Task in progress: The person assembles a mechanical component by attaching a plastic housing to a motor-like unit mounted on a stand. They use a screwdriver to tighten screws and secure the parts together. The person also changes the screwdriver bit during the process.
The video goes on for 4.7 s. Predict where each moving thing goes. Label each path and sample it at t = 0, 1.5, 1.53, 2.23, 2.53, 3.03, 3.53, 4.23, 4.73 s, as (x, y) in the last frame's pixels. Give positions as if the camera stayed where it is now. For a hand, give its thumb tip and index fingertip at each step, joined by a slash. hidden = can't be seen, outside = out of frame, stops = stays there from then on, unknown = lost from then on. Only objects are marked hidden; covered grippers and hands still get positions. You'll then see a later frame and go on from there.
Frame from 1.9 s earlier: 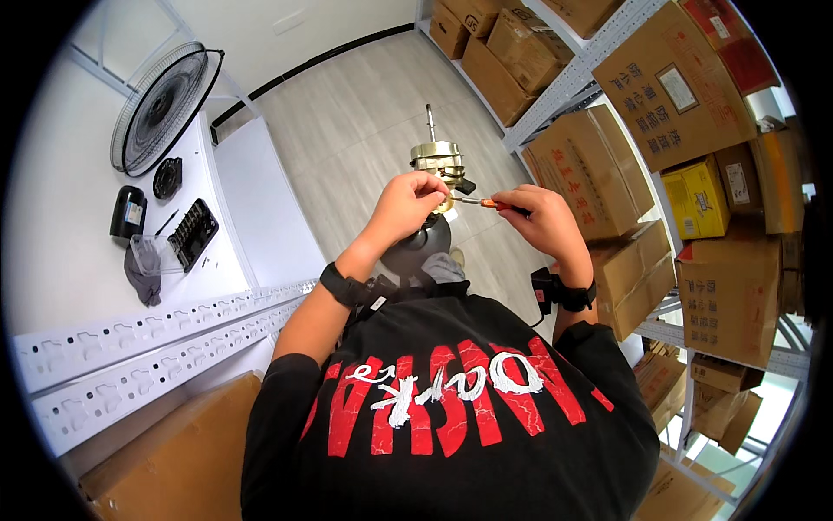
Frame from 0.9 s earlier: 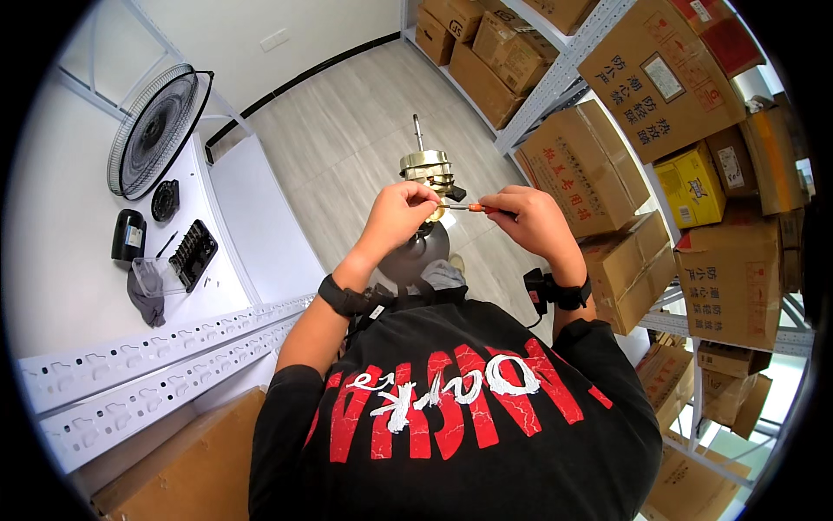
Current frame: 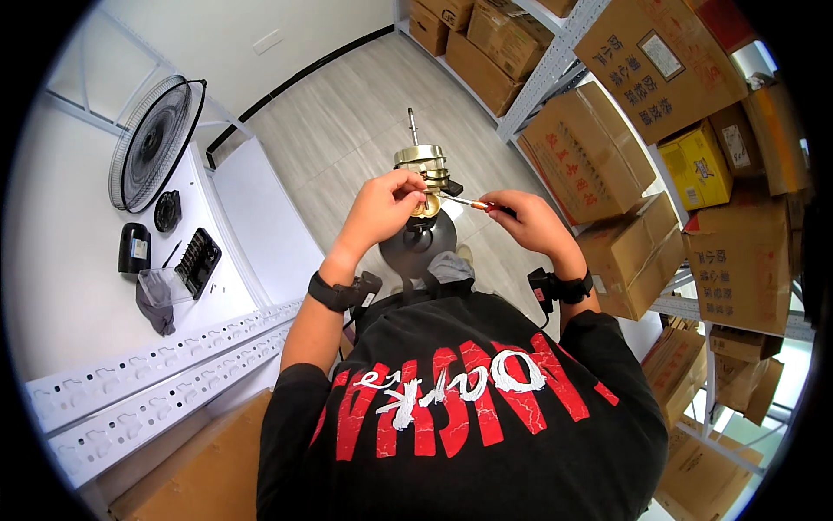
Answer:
red and black screwdriver: (482, 206) (499, 177) (502, 175) (493, 208) (493, 201) (490, 197) (493, 187) (488, 171) (493, 181)
metal fan motor on black pedestal stand: (422, 169) (429, 170) (427, 169) (426, 159) (431, 162) (435, 165) stops
left hand: (418, 196)/(423, 188) (424, 177)/(408, 146) (423, 175)/(408, 146) (423, 166)/(402, 140) (433, 166)/(408, 143) (436, 169)/(412, 149) (443, 165)/(414, 147) (423, 177)/(413, 148) (421, 177)/(412, 146)
right hand: (493, 213)/(487, 203) (517, 199)/(507, 175) (517, 197)/(508, 173) (509, 217)/(506, 216) (510, 213)/(507, 210) (508, 207)/(503, 205) (507, 194)/(504, 188) (500, 183)/(508, 175) (499, 187)/(510, 183)

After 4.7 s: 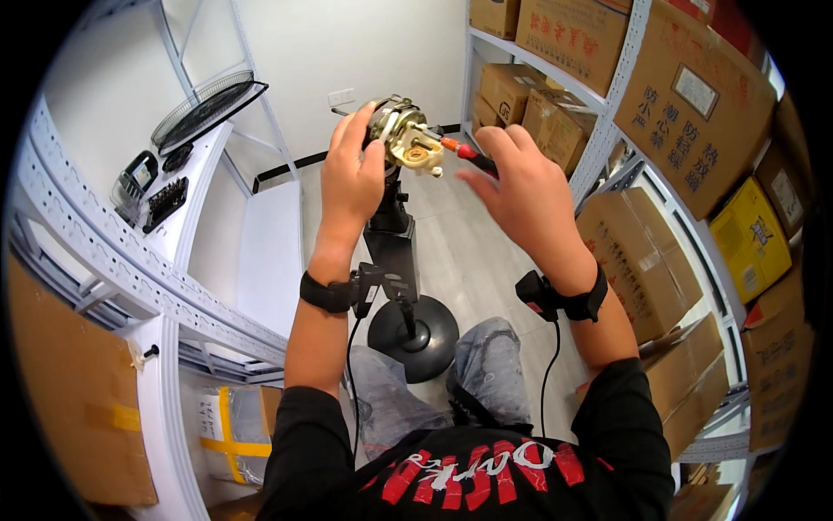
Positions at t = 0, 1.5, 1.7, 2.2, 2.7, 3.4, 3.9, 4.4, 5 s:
left hand: (372, 141)/(374, 108) (393, 166)/(371, 106) (400, 167)/(369, 105) (419, 177)/(372, 102) (419, 165)/(369, 106) (419, 165)/(369, 107) (418, 164)/(366, 108) (419, 164)/(376, 107) (429, 158)/(378, 109)
right hand: (474, 165)/(491, 160) (464, 177)/(469, 166) (466, 173)/(474, 162) (472, 174)/(470, 157) (472, 174)/(472, 155) (472, 170)/(471, 152) (471, 167)/(475, 149) (480, 167)/(478, 144) (477, 170)/(481, 145)

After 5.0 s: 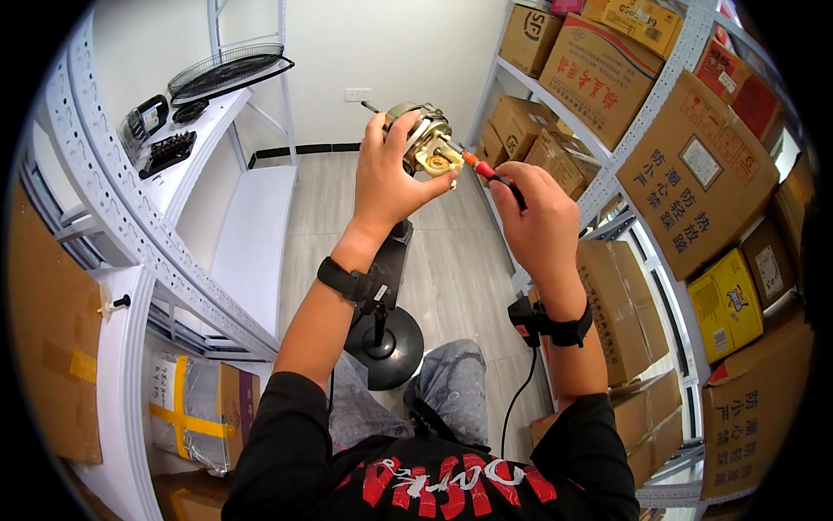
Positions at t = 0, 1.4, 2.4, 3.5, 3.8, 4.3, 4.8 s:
left hand: (450, 171)/(416, 114) (453, 173)/(404, 102) stops
right hand: (497, 193)/(507, 172) (497, 193)/(506, 177) (491, 191)/(500, 180) (495, 191)/(498, 176) (483, 195)/(494, 186) (485, 195)/(502, 198) (479, 201)/(492, 187)

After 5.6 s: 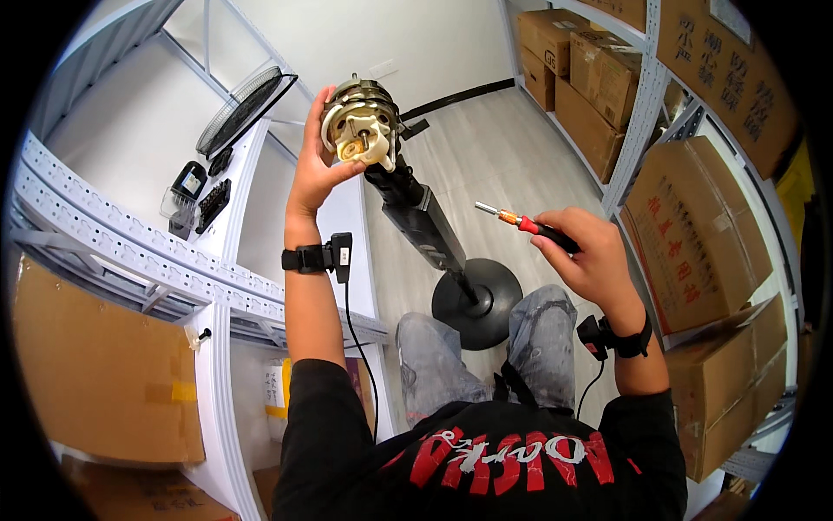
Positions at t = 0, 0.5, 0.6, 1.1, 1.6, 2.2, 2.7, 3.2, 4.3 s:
red and black screwdriver: (527, 225) (530, 243) (543, 246) (569, 226) (574, 211) stops
left hand: (368, 165)/(328, 87) (371, 175)/(313, 106) (357, 177)/(302, 117) (218, 210)/(210, 202) (219, 205)/(221, 202) (216, 202)/(217, 201) (218, 207)/(218, 202) stops
right hand: (539, 241)/(542, 224) (540, 258)/(544, 243) (553, 259)/(555, 244) (577, 240)/(578, 228) (581, 222)/(580, 214) (578, 216)/(578, 208) (586, 218)/(585, 210) (579, 216)/(579, 207) (584, 219)/(584, 212)

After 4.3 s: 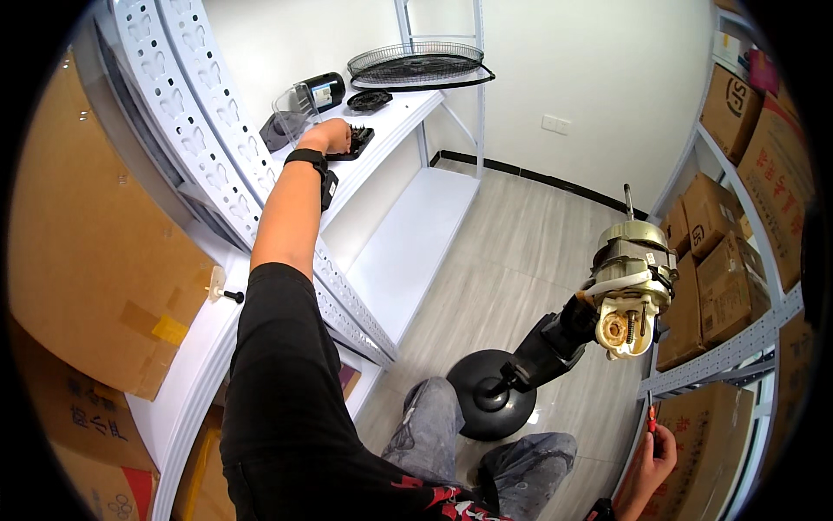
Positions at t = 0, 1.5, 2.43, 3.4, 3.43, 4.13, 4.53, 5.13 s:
red and black screwdriver: (652, 422) (614, 481) (591, 451) (333, 367) (329, 366) (303, 294) (374, 136) (389, 152)
small metal screwdriver bit: hidden (603, 431) (579, 432) hidden hidden hidden hidden hidden
left hand: (342, 148)/(344, 147) (592, 423)/(606, 421) (573, 427)/(580, 421) (464, 238)/(464, 244) (461, 236)/(460, 241) (356, 240)/(357, 242) (247, 322)/(242, 322) (223, 380)/(217, 378)
right hand: (650, 435)/(654, 428) (606, 498)/(623, 487) (585, 468)/(592, 450) (335, 382)/(355, 360) (333, 380)/(349, 358) (290, 300)/(313, 285) (354, 142)/(358, 151) (379, 156)/(377, 155)

